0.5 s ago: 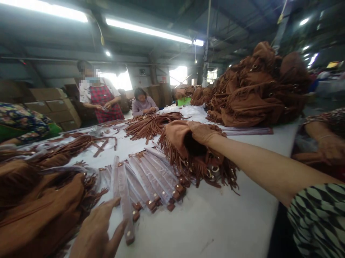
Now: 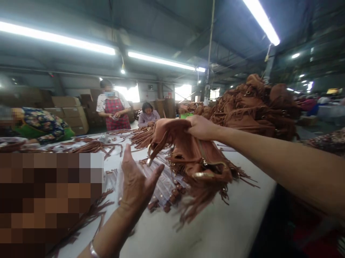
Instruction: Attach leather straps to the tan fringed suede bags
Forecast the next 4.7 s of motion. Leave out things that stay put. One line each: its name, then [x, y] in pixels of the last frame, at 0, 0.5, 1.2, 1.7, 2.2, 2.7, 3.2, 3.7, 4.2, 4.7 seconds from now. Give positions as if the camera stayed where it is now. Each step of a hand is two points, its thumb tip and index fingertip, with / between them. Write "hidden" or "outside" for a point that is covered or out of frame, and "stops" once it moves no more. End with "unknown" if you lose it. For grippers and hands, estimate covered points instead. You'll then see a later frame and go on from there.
tan fringed suede bag: [194, 158] outside outside outside outside outside outside outside outside outside
plastic-wrapped leather strap: [126, 195] [126, 195] [126, 195] [127, 188] [128, 176] [120, 232] [141, 245] hidden outside outside
left hand: [161, 165]/[128, 144] [99, 176]/[101, 163] [106, 204]/[104, 202] [126, 214]/[124, 214] [88, 214]/[89, 207] [109, 234]/[99, 252] [141, 221]/[143, 219] unknown

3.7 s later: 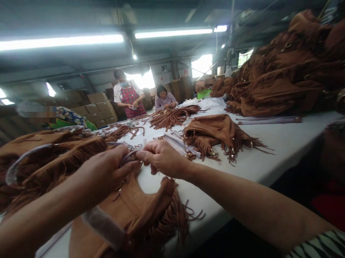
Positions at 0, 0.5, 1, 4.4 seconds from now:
tan fringed suede bag: [127, 215] [125, 208] [123, 198] [141, 194]
plastic-wrapped leather strap: [97, 208] [129, 191] [116, 192] hidden
right hand: [134, 152]/[141, 161] [173, 181]/[171, 182] [151, 167]/[150, 172] [161, 176]/[159, 167]

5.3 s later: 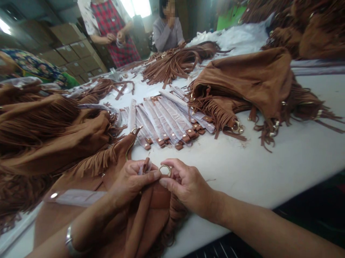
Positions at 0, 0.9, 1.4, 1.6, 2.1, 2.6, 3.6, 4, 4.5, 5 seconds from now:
tan fringed suede bag: [113, 211] [114, 203] [113, 202] [113, 203] outside hidden [108, 256] [105, 199] [106, 200] [108, 217]
plastic-wrapped leather strap: [100, 199] [96, 199] [96, 200] [95, 196] [2, 240] hidden outside [62, 200] [62, 204] [61, 213]
left hand: [161, 172]/[158, 176] [158, 175]/[154, 180] [159, 174]/[154, 181] [155, 175]/[150, 183] [102, 218]/[100, 218] unknown
right hand: [163, 180]/[161, 165] [154, 184]/[167, 184] [156, 183]/[164, 186] [156, 175]/[157, 187] [116, 202]/[96, 226] unknown

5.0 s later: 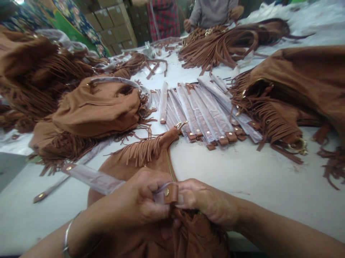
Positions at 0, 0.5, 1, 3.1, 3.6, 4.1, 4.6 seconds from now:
tan fringed suede bag: [151, 204] [154, 215] [153, 224] [160, 228] [162, 232] [162, 228] [157, 227]
plastic-wrapped leather strap: [112, 186] [106, 186] [108, 196] [135, 205] [140, 204] [143, 204] [146, 204]
left hand: [172, 205]/[162, 207] [164, 187]/[164, 196] [163, 218]/[165, 213] [161, 217]/[166, 203] unknown
right hand: [171, 199]/[175, 215] [176, 217]/[179, 225] [173, 215]/[177, 223] [172, 215]/[181, 220] [171, 215]/[178, 218] [174, 214]/[180, 218] [175, 215]/[174, 216]

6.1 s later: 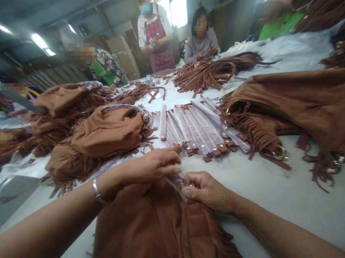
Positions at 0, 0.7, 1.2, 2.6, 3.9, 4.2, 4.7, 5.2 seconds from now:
tan fringed suede bag: [156, 219] [155, 213] [154, 195] [163, 196] [145, 227] [149, 233] [152, 214] [158, 222]
plastic-wrapped leather strap: [171, 179] [161, 159] [184, 171] [147, 199] [119, 246] [125, 256] [135, 232] [148, 241]
left hand: [177, 171]/[177, 172] [162, 132]/[167, 141] [203, 159]/[196, 154] [162, 152]/[160, 156] [137, 168]/[139, 179] [144, 168]/[147, 178] [155, 167]/[158, 171] [164, 175]/[163, 176]
right hand: [182, 193]/[188, 194] [187, 210]/[190, 210] [215, 146]/[196, 149] [177, 160]/[175, 158] [145, 168]/[155, 177] [151, 170]/[160, 182] [160, 165]/[161, 168] [165, 160]/[172, 169]

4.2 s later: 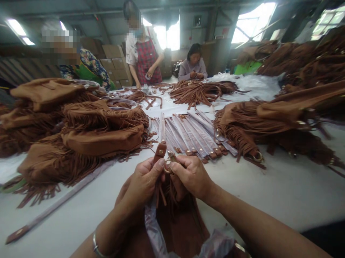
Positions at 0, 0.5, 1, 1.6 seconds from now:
tan fringed suede bag: [170, 219] [167, 205] [171, 213] [178, 211]
plastic-wrapped leather strap: [155, 237] [157, 219] [169, 227] [176, 226]
left hand: [167, 159]/[165, 171] [170, 162]/[170, 167] [177, 170]/[173, 172] [187, 170]/[182, 172]
right hand: [170, 163]/[177, 175] [173, 161]/[174, 164] [176, 158]/[180, 166] [186, 158]/[188, 168]

